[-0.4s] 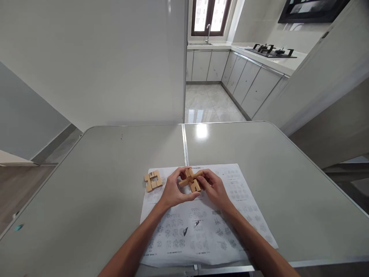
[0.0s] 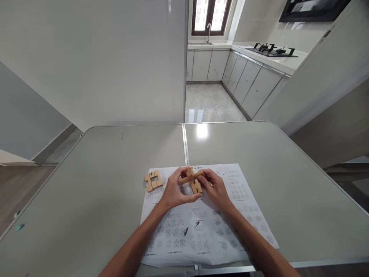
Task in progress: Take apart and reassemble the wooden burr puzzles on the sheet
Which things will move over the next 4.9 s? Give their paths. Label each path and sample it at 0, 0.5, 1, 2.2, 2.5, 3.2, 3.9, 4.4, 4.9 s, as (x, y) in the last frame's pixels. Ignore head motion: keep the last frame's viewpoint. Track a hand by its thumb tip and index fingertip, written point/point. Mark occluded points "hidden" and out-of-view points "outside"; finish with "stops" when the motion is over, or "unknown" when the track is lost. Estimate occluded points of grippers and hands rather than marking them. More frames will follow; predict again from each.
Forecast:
cross-shaped wooden burr puzzle: (192, 179) (193, 179) (194, 180) (188, 175) (184, 171) (192, 179) (197, 181) (195, 177) (193, 175)
small wooden puzzle piece: hidden hidden hidden (207, 163) (197, 173) (189, 186) (189, 186) hidden hidden
left hand: (200, 195)/(193, 170) (202, 194)/(192, 167) (202, 193)/(195, 169) (198, 186)/(185, 164) (192, 180)/(180, 162) (199, 193)/(191, 167) (205, 209)/(200, 173) (194, 181)/(187, 169) (195, 180)/(192, 173)
right hand: (200, 175)/(197, 177) (200, 175)/(195, 170) (196, 185)/(194, 170) (210, 167)/(208, 161) (194, 183)/(198, 164) (201, 175)/(198, 173) (204, 173)/(202, 174) (205, 174)/(203, 175) (202, 178)/(201, 180)

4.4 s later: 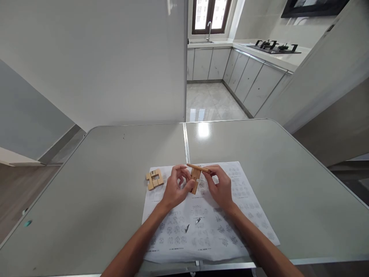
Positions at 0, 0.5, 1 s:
left hand: (194, 179)/(188, 168) (196, 178)/(193, 172) (199, 174)/(194, 175)

